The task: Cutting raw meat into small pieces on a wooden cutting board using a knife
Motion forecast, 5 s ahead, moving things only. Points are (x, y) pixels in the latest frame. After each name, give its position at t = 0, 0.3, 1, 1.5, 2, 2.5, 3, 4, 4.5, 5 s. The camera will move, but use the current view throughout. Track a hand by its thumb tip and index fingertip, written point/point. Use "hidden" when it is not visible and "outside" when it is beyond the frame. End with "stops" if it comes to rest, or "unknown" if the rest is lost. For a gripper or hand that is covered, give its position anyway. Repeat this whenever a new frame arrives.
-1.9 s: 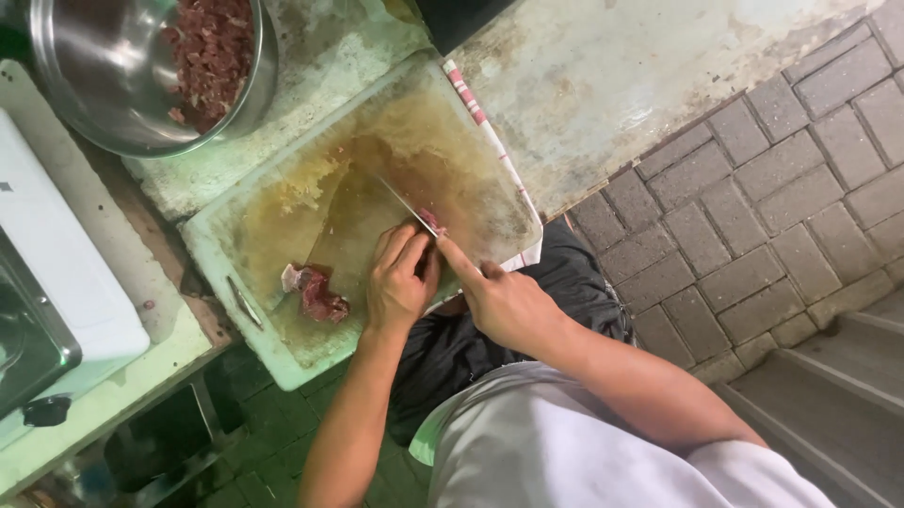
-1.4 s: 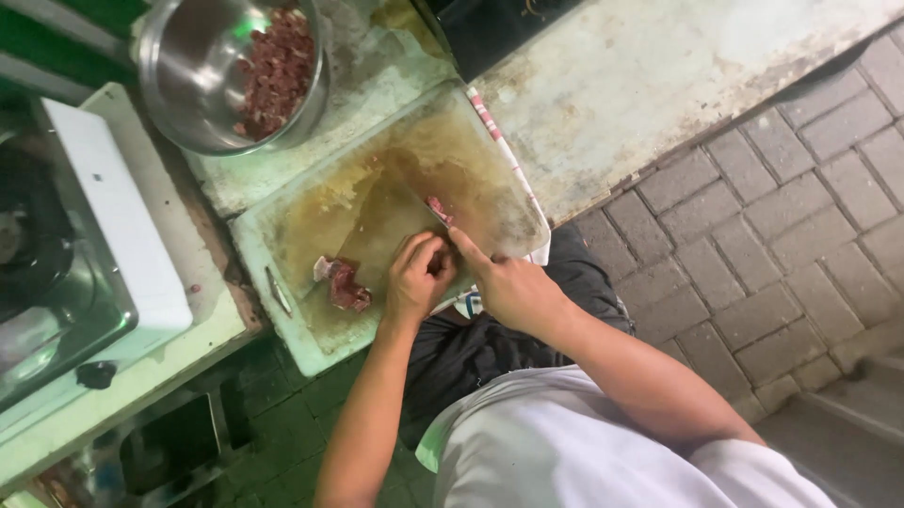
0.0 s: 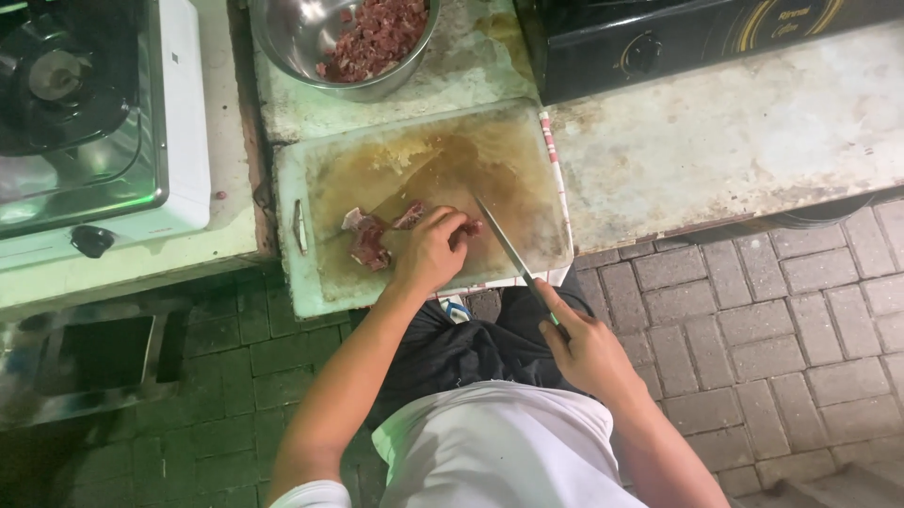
large kitchen knife: (517, 261) (510, 270) (469, 214) (490, 239) (493, 258) (460, 209) (512, 243) (552, 263) (513, 247) (535, 248)
strip of raw red meat: (469, 227) (467, 235) (472, 224) (461, 228) (467, 218) (465, 210) (462, 209) (365, 57) hidden hidden
left hand: (469, 236)/(472, 225) (470, 233)/(474, 231) (469, 230)/(467, 231) (467, 236)/(467, 229) (463, 230)/(465, 229) (458, 218)/(457, 222) (460, 217)/(460, 192) (393, 52)/(398, 51) (281, 3)/outside (362, 349)/(396, 334)
right hand: (547, 328)/(537, 282) (547, 339)/(536, 291) (503, 279)/(488, 236) (523, 303)/(509, 253) (537, 331)/(519, 286) (496, 274)/(478, 227) (548, 313)/(539, 262) (576, 331)/(578, 281) (536, 312)/(537, 261) (558, 321)/(562, 271)

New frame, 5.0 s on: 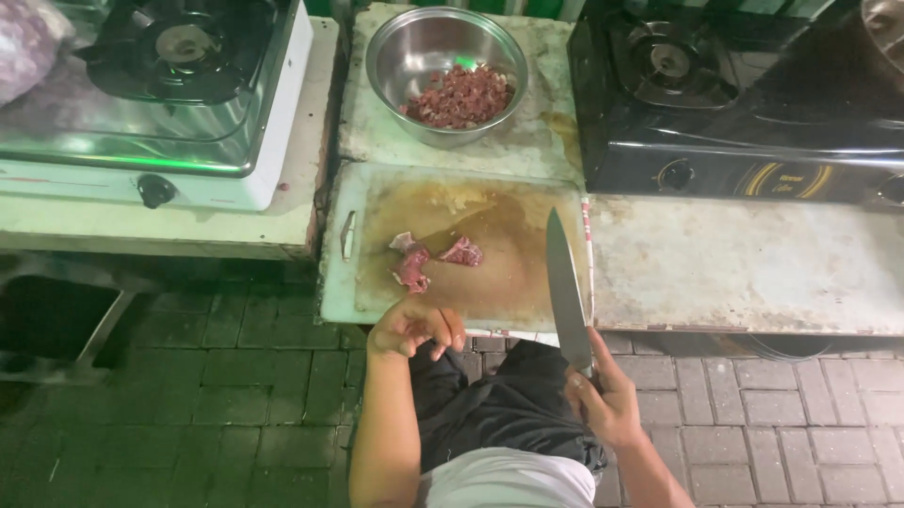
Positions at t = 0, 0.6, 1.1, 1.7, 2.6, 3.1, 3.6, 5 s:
large kitchen knife: (569, 301) (573, 303) (607, 326) (549, 323) (538, 274) (527, 268) (530, 260) (505, 261)
small chunk of raw red meat: (460, 253) (468, 251) (522, 258) (523, 282) (528, 273) (516, 271) (506, 285) hidden
left hand: (413, 347)/(445, 342) (452, 259)/(472, 237) (539, 246)/(516, 240) (525, 292)/(528, 285) (538, 282)/(537, 283) (527, 283)/(525, 284) (517, 285)/(519, 284) (445, 279)/(445, 276)
right hand: (578, 373)/(591, 327) (571, 381)/(596, 339) (597, 402)/(623, 363) (561, 397)/(565, 351) (540, 346)/(549, 300) (534, 335)/(536, 292) (540, 328)/(539, 284) (516, 317)/(511, 271)

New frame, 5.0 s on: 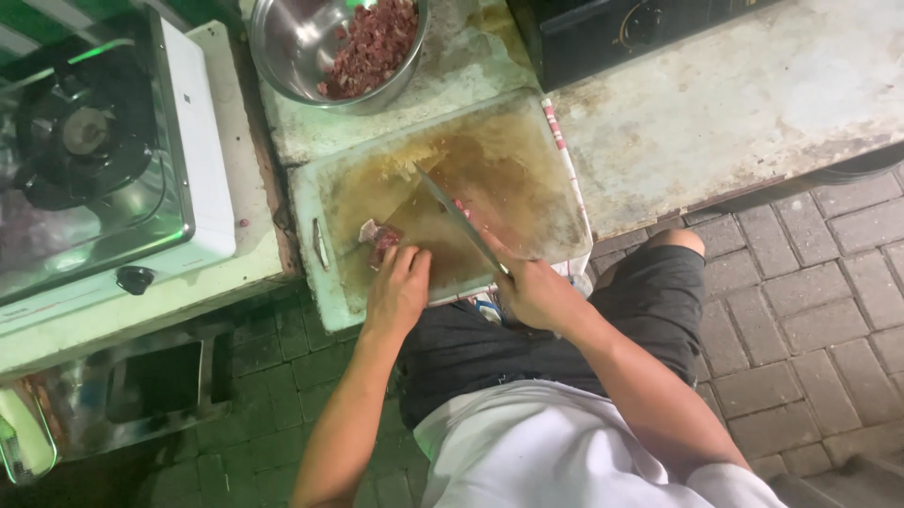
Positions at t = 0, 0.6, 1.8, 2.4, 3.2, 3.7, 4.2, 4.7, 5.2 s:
large kitchen knife: (469, 229) (606, 266) (542, 252) (526, 240) (534, 226) (595, 226) (592, 253) (557, 261) (571, 251)
strip of raw red meat: (462, 209) (463, 221) (498, 214) (485, 197) (488, 212) (511, 221) (494, 223) (489, 227) (497, 230)
left hand: (426, 262)/(426, 259) (459, 221)/(462, 220) (503, 228)/(501, 226) (494, 220)/(497, 223) (499, 229)/(501, 228) (504, 220)/(527, 206) (485, 229)/(472, 224) (484, 244)/(469, 217) (507, 233)/(514, 213)
right hand: (499, 281)/(481, 235) (632, 341)/(629, 288) (578, 315)/(566, 271) (569, 297)/(550, 254) (577, 286)/(561, 245) (625, 291)/(619, 241) (620, 321)/(618, 272) (596, 327)/(587, 280) (598, 323)/(596, 274)

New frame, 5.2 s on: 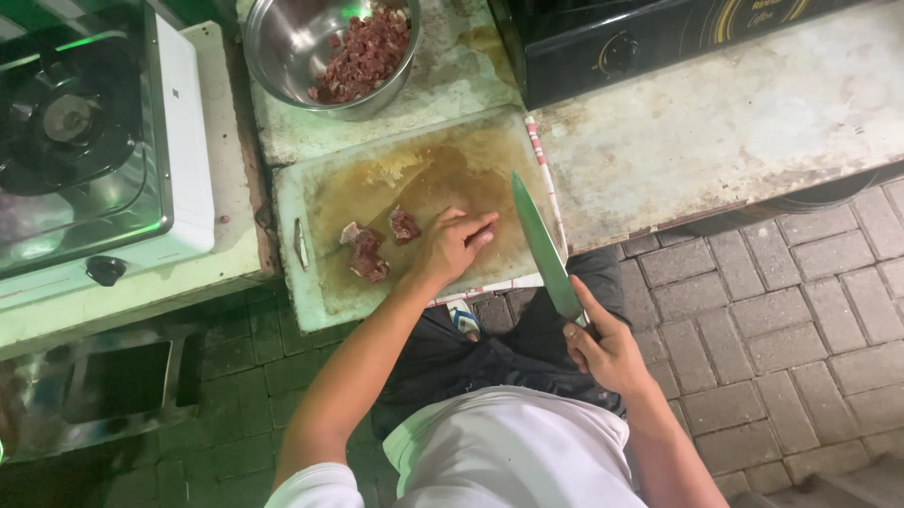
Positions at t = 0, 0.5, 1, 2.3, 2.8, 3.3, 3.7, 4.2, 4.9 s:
large kitchen knife: (547, 257) (543, 260) (519, 271) (479, 222) (507, 270) (450, 205) (463, 221) (494, 268) (453, 220)
strip of raw red meat: (476, 233) (480, 238) (472, 243) (470, 244) (475, 231) (466, 233) (465, 240) (471, 231) (455, 241)
left hand: (487, 237)/(494, 218) (476, 246)/(480, 237) (485, 238)/(485, 236) (477, 249)/(471, 242) (474, 241)/(474, 240) (468, 242)/(472, 241) (464, 250)/(461, 245) (460, 243)/(461, 243) (448, 248)/(447, 244)
right hand: (570, 327)/(570, 280) (568, 332)/(568, 284) (556, 340)/(545, 291) (514, 283)/(503, 236) (554, 332)/(538, 286) (491, 263)/(473, 221) (497, 282)/(486, 234) (543, 336)/(524, 290) (493, 285)/(476, 236)

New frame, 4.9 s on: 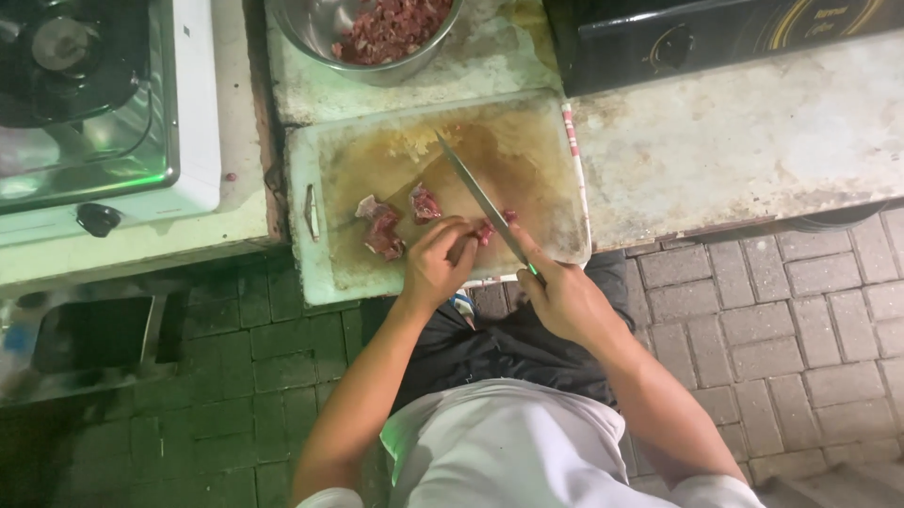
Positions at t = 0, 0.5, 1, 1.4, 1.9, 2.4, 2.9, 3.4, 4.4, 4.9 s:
large kitchen knife: (489, 209) (510, 263) (463, 198) (555, 235) (502, 234) (521, 211) (542, 215) (538, 244) (572, 261) (580, 261)
strip of raw red meat: (487, 230) (492, 223) (494, 217) (488, 224) (489, 217) (389, 22) hidden hidden hidden hidden
left hand: (479, 237)/(479, 232) (483, 236)/(483, 235) (480, 239)/(480, 240) (480, 236)/(479, 207) (486, 230)/(495, 203) (416, 30)/(404, 2) (487, 228)/(477, 226) (414, 49)/(422, 46) (455, 127)/(457, 135) outside
right hand: (523, 280)/(510, 228) (561, 333)/(543, 286) (509, 273)/(492, 229) (576, 291)/(575, 248) (525, 294)/(521, 251) (552, 288)/(552, 232) (571, 293)/(568, 253) (570, 328)/(570, 290) (586, 342)/(590, 310) (590, 341)/(593, 310)

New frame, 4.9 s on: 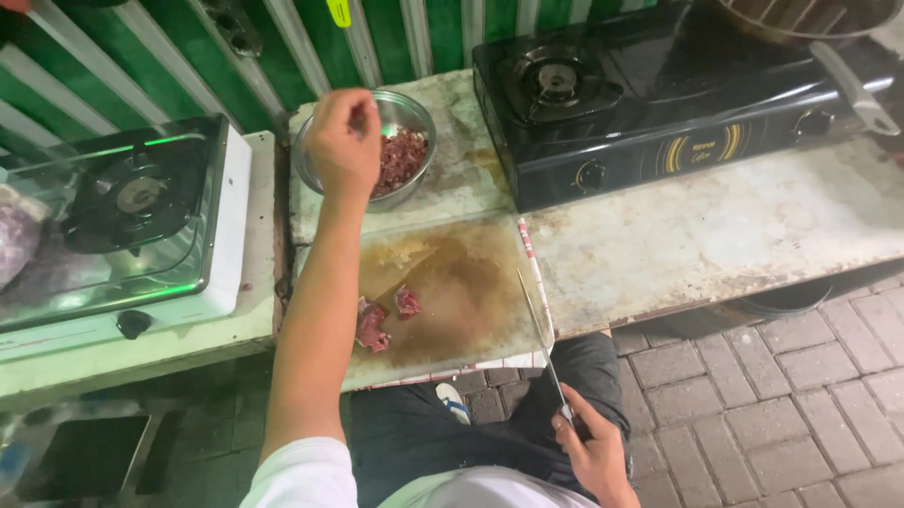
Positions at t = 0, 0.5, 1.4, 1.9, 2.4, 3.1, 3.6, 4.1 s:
large kitchen knife: (544, 346) (529, 357) (523, 354) (503, 348) (492, 355) (502, 354) (495, 350) (489, 346)
small chunk of raw red meat: (407, 301) (407, 301) (451, 329) (456, 327) (439, 337) (461, 324) stops
left hand: (373, 111)/(377, 111) (349, 219)/(353, 219) (443, 310)/(438, 308) (455, 330)/(453, 321) (434, 347)/(424, 323) (470, 333)/(462, 309) (469, 322)/(466, 319) (465, 317)/(463, 312)
right hand: (561, 422)/(561, 392) (555, 435)/(555, 404) (545, 428)/(544, 395) (534, 426)/(531, 395) (524, 427)/(521, 398) (530, 428)/(528, 398) (530, 421)/(520, 381) (532, 410)/(512, 372)

